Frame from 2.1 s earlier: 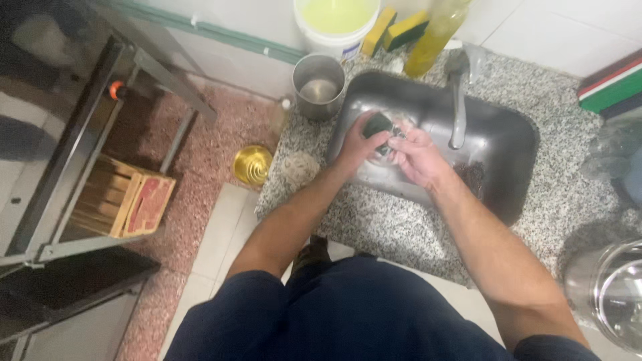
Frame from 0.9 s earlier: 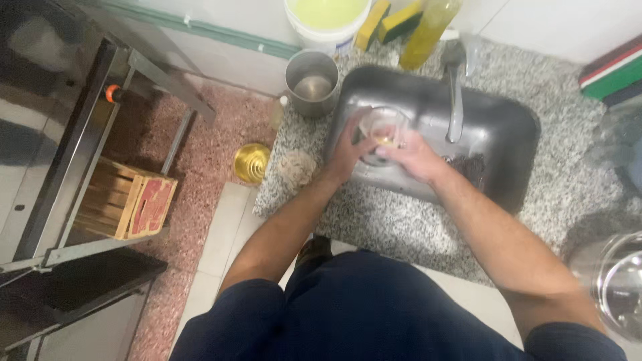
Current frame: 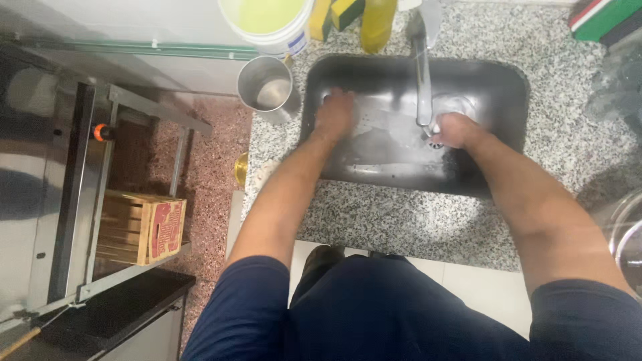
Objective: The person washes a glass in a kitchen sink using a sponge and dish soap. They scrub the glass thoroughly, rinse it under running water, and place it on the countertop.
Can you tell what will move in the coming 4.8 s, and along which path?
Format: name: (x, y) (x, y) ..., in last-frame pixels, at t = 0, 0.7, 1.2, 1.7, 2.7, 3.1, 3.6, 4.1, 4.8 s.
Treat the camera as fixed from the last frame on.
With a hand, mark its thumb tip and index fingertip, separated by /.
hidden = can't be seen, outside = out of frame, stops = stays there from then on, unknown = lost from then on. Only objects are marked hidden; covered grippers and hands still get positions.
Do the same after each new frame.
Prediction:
clear glass with narrow end: (333, 100) (365, 131) (361, 134) (364, 129) (362, 133) (362, 135) (363, 139) (374, 145) (354, 142)
soapy yellow and green sponge: (438, 130) (392, 134) (365, 142) (370, 130) (373, 130) (372, 132) (386, 131) (387, 131) (365, 134)
left hand: (354, 114)/(351, 97) (349, 115)/(350, 114) (350, 116)/(361, 119) (342, 111)/(345, 117) (352, 122)/(349, 126) (356, 120)/(359, 135) (356, 124)/(357, 130) (351, 139)/(352, 140) (347, 135)/(345, 141)
right hand: (426, 146)/(436, 136) (393, 152)/(398, 139) (364, 160)/(358, 151) (374, 129)/(372, 123) (360, 132)/(370, 131) (363, 136)/(374, 128) (386, 125)/(386, 133) (379, 119)/(389, 127) (367, 125)/(380, 111)

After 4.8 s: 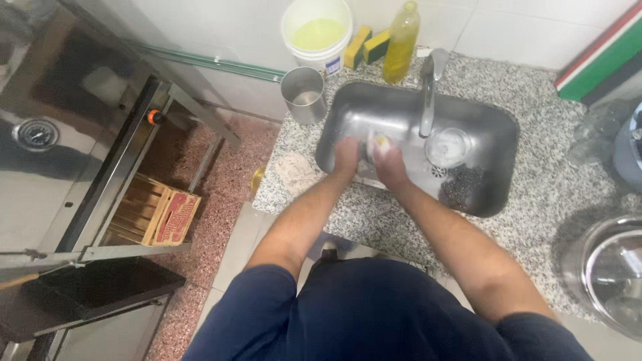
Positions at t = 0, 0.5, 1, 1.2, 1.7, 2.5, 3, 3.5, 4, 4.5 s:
soapy yellow and green sponge: (378, 144) (380, 144) (384, 139) (371, 147) (375, 149) (369, 148) (371, 150) (373, 150) (363, 139) (376, 149)
left hand: (363, 144)/(360, 149) (359, 134)/(361, 140) (357, 139)/(362, 142) (351, 134)/(355, 133) (353, 136)/(359, 141) (347, 138)/(357, 141) (352, 138)/(360, 137) stops
right hand: (381, 136)/(394, 127) (371, 139)/(375, 147) (371, 136)/(376, 149) (357, 152)/(370, 146) (359, 156)/(368, 149) (369, 162)/(367, 160) (366, 167)/(367, 164) (368, 166)/(361, 155) (352, 153)/(357, 144) (365, 132)/(377, 141)

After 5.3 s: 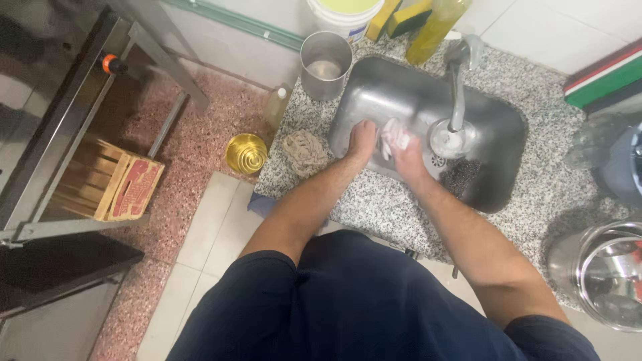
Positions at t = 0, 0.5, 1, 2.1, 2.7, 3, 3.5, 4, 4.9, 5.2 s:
clear glass with narrow end: (389, 138) (395, 138) (393, 140) (391, 141) (402, 143) (398, 144) (411, 136) (411, 132) (409, 125) (401, 125)
soapy yellow and green sponge: (397, 138) (398, 143) (398, 143) (397, 145) (402, 141) (393, 144) (413, 133) (396, 136) (406, 130) (399, 122)
left hand: (375, 124)/(379, 124) (382, 128)/(386, 137) (380, 130)/(380, 131) (378, 128)/(383, 135) (378, 123)/(380, 130) (379, 123)/(382, 129) (389, 116)/(383, 119) (390, 121)/(384, 120) (391, 107)/(389, 113) (388, 107)/(382, 112)
right hand: (378, 143)/(385, 140) (382, 144)/(382, 149) (387, 141)/(385, 151) (380, 168)/(384, 150) (379, 156)/(386, 139) (373, 164)/(383, 147) (413, 119)/(409, 126) (368, 154)/(388, 126) (409, 108)/(396, 112) (382, 151)/(386, 121)

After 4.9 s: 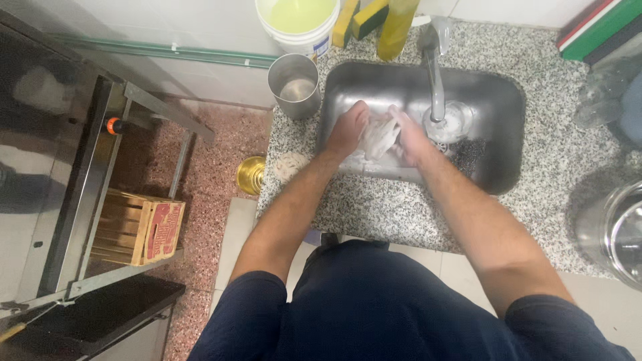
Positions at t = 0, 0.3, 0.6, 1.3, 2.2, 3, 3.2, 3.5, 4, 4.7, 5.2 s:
clear glass with narrow end: (378, 134) (374, 134) (372, 143) (385, 137) (385, 138) (364, 122) (357, 131) stops
soapy yellow and green sponge: (391, 130) (381, 125) (380, 132) (401, 134) (399, 138) (456, 150) (459, 142) (472, 131) (482, 32) (478, 42) (478, 42)
left hand: (369, 113)/(370, 118) (368, 112)/(364, 117) (371, 122)/(366, 125) (376, 118)/(381, 114) (372, 128)/(378, 123) (377, 128)/(372, 123) (374, 151)/(373, 146) (376, 153)/(374, 150) (441, 67)/(450, 49) (442, 45)/(447, 33) (415, 119)/(409, 115)
right hand: (387, 110)/(379, 115) (371, 157)/(369, 127) (361, 178)/(377, 137) (378, 152)/(389, 140) (374, 131)/(392, 135) (457, 149)/(460, 144) (459, 141)/(461, 136) (480, 126)/(481, 122) (475, 44)/(500, 28) (415, 125)/(409, 131) (412, 111)/(411, 121)

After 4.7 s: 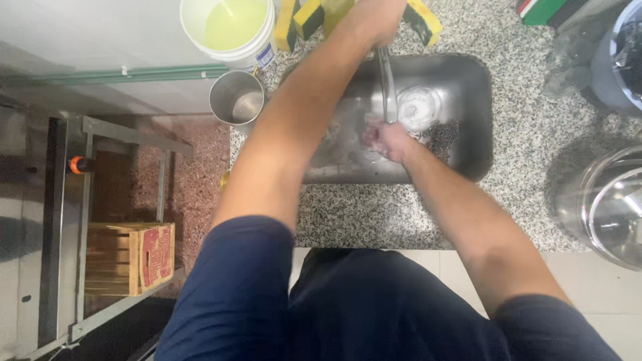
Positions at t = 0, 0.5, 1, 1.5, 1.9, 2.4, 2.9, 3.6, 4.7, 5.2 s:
clear round glass bowl: (418, 106) (418, 106) (418, 106) (420, 112) (387, 126) (395, 143) (381, 141) (369, 132) (331, 143) (405, 136)
left hand: (388, 38)/(392, 23) (375, 119)/(371, 113) (382, 119)/(379, 120) (413, 121)/(408, 118) (371, 135)/(366, 126) (421, 134)/(416, 121) (371, 109)/(377, 116) (371, 128)/(370, 130) (345, 149)/(332, 155) (415, 159)/(408, 151)
right hand: (376, 125)/(371, 132) (370, 110)/(370, 123) (363, 115)/(364, 116) (397, 130)/(411, 115) (389, 133)/(392, 136) (412, 127)/(405, 139) (404, 114)/(401, 130) (394, 118)/(378, 126) (420, 53)/(412, 49) (428, 113)/(394, 129)

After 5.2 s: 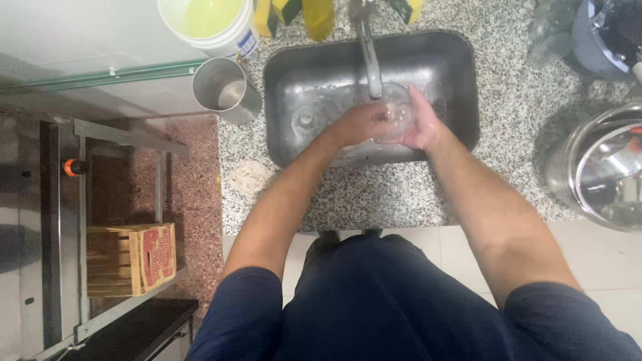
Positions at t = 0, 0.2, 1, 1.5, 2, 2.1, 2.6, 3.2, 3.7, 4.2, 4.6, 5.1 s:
clear round glass bowl: (392, 112) (393, 110) (383, 115) (358, 106) (365, 111) (373, 118) (358, 123) (369, 125) (386, 108) (345, 107) (377, 113) (365, 121)
left hand: (400, 132)/(395, 126) (413, 105)/(412, 102) (400, 104)/(397, 104) (341, 94)/(351, 105) (384, 139)/(376, 129) (381, 134)/(377, 123) (338, 120)/(344, 107) (373, 131)/(375, 125) (366, 100)/(368, 104) (321, 100)/(329, 111) (390, 132)/(389, 122) (347, 115)/(354, 109)
right hand: (412, 86)/(381, 107) (408, 82)/(385, 93) (390, 84)/(372, 101) (356, 99)/(356, 95) (365, 104)/(374, 102) (378, 106)/(386, 100) (370, 115)/(377, 110) (377, 113)/(384, 108) (388, 91)/(394, 76) (355, 77)/(353, 91) (382, 104)/(383, 103) (375, 112)/(373, 109)

